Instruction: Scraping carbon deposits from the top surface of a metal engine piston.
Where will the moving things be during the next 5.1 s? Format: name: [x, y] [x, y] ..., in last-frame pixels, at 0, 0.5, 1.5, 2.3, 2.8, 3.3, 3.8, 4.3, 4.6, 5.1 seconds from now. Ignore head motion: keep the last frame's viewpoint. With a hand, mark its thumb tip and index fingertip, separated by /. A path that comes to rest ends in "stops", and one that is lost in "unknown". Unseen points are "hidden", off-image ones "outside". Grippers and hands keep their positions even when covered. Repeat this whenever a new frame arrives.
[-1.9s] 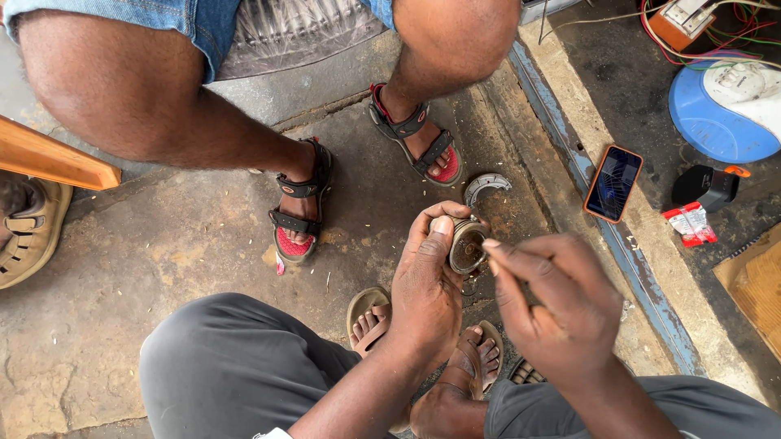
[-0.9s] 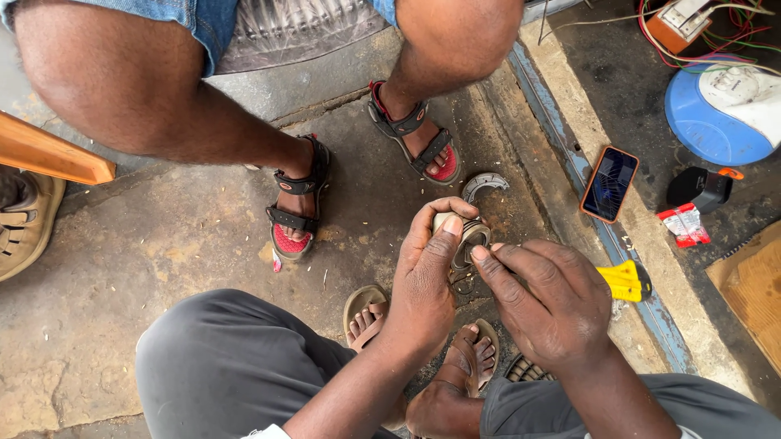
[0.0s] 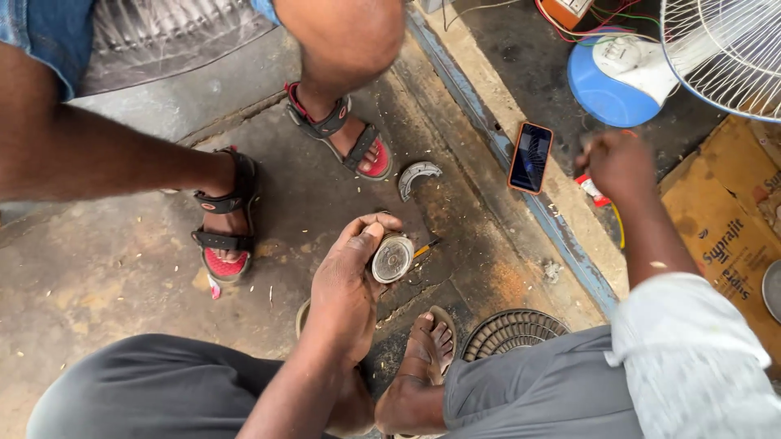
metal engine piston: [392, 259] [398, 255] [408, 258] [406, 257] [410, 254] [379, 246] [377, 242] [390, 245] stops
yellow utility knife: [619, 226] [568, 213] [567, 213] [565, 211] [565, 184] [452, 262] [566, 258] [613, 257] stops
left hand: [369, 227]/[392, 223] [380, 230]/[399, 228] [391, 233]/[408, 234] [390, 231]/[409, 234] [402, 228]/[412, 229] [351, 224]/[371, 210] [352, 222]/[366, 209] [364, 222]/[381, 214] stops
right hand: [588, 143]/[579, 148] [557, 155]/[552, 155] [559, 144]/[553, 148] [561, 145]/[555, 146] [551, 101]/[550, 105] [419, 243]/[415, 216] [457, 203]/[457, 204] [531, 221]/[540, 178] [528, 210]/[541, 166] [529, 208]/[543, 167]

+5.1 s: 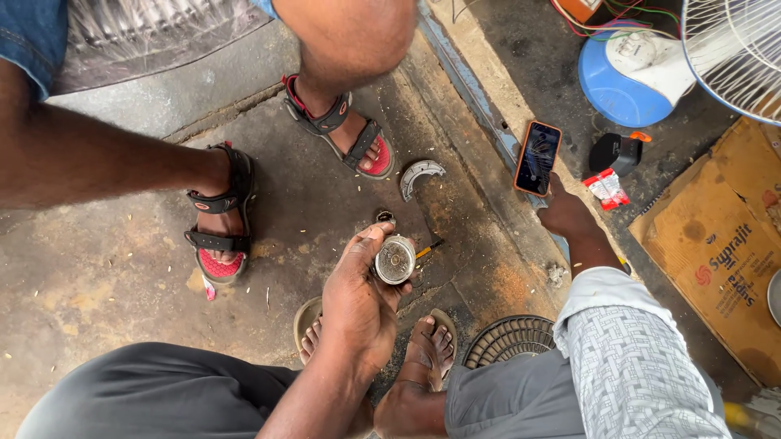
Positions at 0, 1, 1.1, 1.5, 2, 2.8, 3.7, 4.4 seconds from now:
metal engine piston: [394, 261] [394, 258] [394, 258] [396, 258] [396, 250] [398, 260] [385, 274] [375, 269]
yellow utility knife: [625, 266] [613, 265] [613, 265] [610, 260] [609, 261] [610, 264] [430, 288] [503, 214]
left hand: [368, 233]/[392, 227] [405, 244]/[392, 230] [405, 244]/[392, 230] [407, 244]/[395, 229] [399, 237]/[399, 220] [406, 249]/[398, 224] [346, 240]/[382, 237] [339, 235]/[374, 232]
right hand: [541, 213]/[557, 171] [538, 218]/[555, 175] [538, 218]/[554, 175] [537, 217]/[549, 175] [535, 217]/[553, 173] [535, 218]/[553, 174] [398, 288]/[395, 259] [475, 195]/[485, 171]

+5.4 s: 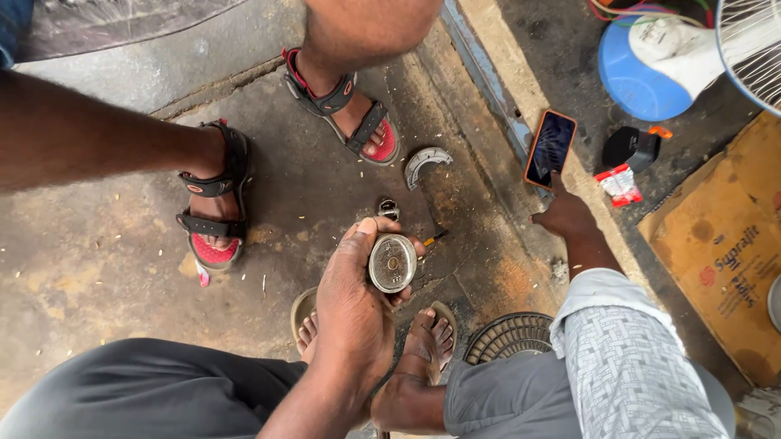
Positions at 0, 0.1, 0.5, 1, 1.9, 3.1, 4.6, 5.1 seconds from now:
metal engine piston: [392, 263] [391, 265] [388, 259] [377, 251] [401, 244] [423, 252] [378, 244] [367, 249]
yellow utility knife: hidden hidden hidden hidden hidden hidden [434, 285] [407, 270]
left hand: [357, 229]/[392, 231] [359, 229]/[393, 231] [356, 228]/[384, 230] [401, 240]/[377, 224] [411, 243]/[390, 207] [411, 252]/[411, 212] [386, 238]/[375, 205] [372, 238]/[376, 228]
right hand: [530, 224]/[559, 171] [529, 223]/[559, 171] [529, 228]/[563, 169] [528, 232]/[567, 174] [522, 231]/[562, 175] [492, 204]/[499, 188] [481, 183]/[473, 208] [437, 229]/[426, 207]

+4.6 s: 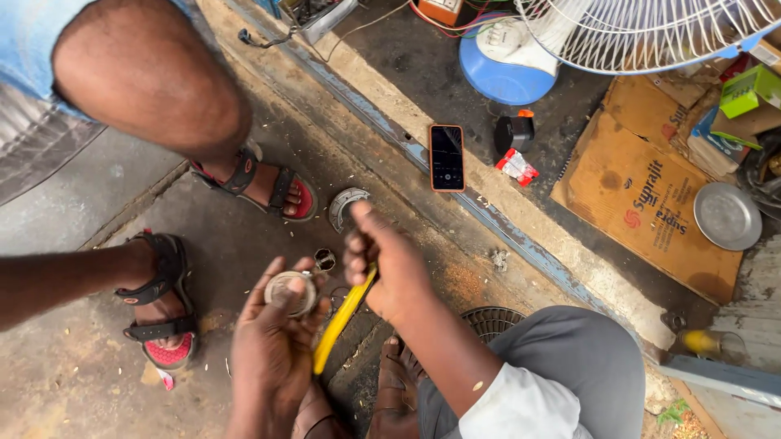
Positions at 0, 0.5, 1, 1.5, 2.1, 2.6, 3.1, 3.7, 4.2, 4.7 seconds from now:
metal engine piston: [290, 294] [286, 301] [273, 293] [292, 310] [293, 305] [284, 311] [275, 311] [273, 316] [265, 329] [281, 325]
yellow utility knife: [344, 315] [319, 309] [336, 289] [341, 329] [345, 322] [326, 344] [330, 347] [325, 341] [329, 383] [343, 343]
left hand: [292, 286]/[282, 260] [285, 290]/[292, 278] [276, 285]/[264, 254] [254, 287]/[277, 249] [255, 286]/[278, 272] [246, 290]/[264, 275] [235, 293]/[250, 282] [236, 298]/[247, 284] [227, 330]/[238, 312] [252, 341]/[246, 290]
right hand: [355, 213]/[360, 235] [336, 264]/[320, 248] [330, 249]/[327, 238] [313, 310]/[294, 289] [321, 301]/[302, 290] [303, 326]/[291, 308] [302, 332]/[290, 312] [314, 316]/[309, 278] [308, 339]/[304, 313] [327, 298]/[328, 275]

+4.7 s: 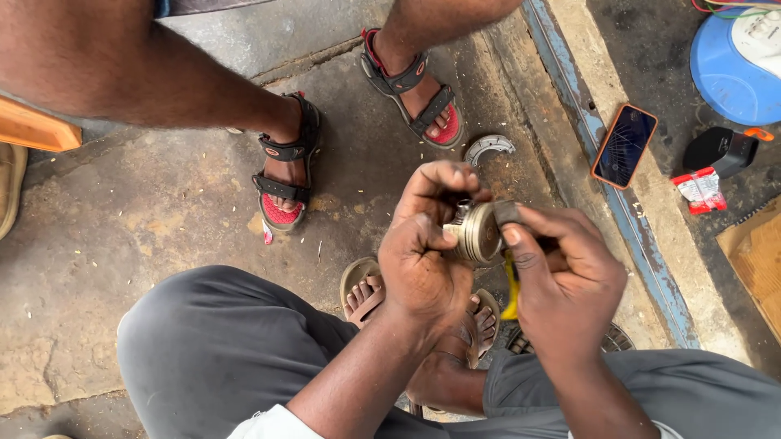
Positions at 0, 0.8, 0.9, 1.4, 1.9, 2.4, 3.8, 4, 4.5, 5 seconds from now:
metal engine piston: [477, 234] [477, 239] [477, 242] [475, 245] [477, 243] [476, 247] [476, 244] [485, 221] [479, 234] [461, 231]
yellow utility knife: [510, 280] [537, 278] [533, 280] [525, 298] [523, 308] [522, 304] [541, 295] [564, 274] [581, 277] [545, 290]
left hand: [441, 235]/[456, 185] [444, 194]/[457, 174] [443, 195]/[457, 175] [437, 189]/[459, 173] [427, 185]/[459, 172] [422, 184]/[462, 176] [439, 186]/[465, 175] [467, 201]/[473, 179] [455, 170]/[495, 202] [414, 165]/[480, 198]
right hand: [513, 230]/[524, 208] [498, 246]/[508, 244] [497, 246]/[507, 242] [497, 252]/[509, 238] [497, 257]/[507, 245] [492, 263]/[502, 250] [535, 240]/[542, 227] [570, 224]/[576, 209] [530, 240]/[537, 211] [508, 254]/[504, 236]

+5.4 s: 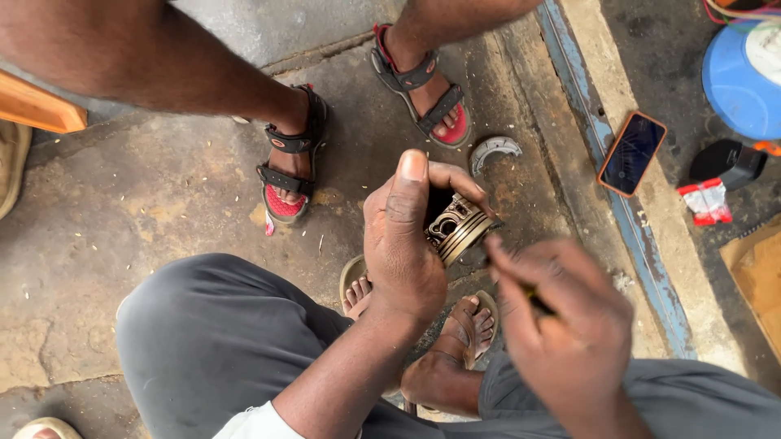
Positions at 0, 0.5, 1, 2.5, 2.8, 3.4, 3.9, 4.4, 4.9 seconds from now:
metal engine piston: [458, 230] [448, 236] [443, 232] [473, 246] [472, 247] [472, 256] [478, 257] [476, 252] [476, 250]
yellow utility knife: [531, 296] [554, 314] [542, 303] [537, 279] [551, 270] [539, 292] [553, 287] [557, 285] [547, 289]
left hand: [399, 162]/[471, 194] [404, 188]/[467, 206] [393, 172]/[455, 196] [440, 185]/[490, 214] [436, 185]/[483, 215] [436, 190]/[485, 219] [440, 193]/[487, 221] [436, 190]/[487, 219] [446, 201]/[486, 215]
right hand: [495, 266]/[495, 248] [484, 272]/[487, 254] [496, 263]/[505, 236] [492, 249]/[504, 242] [499, 242]/[510, 233] [498, 253]/[509, 248] [507, 255]/[518, 247] [507, 251]/[519, 250] [500, 256]/[514, 250]

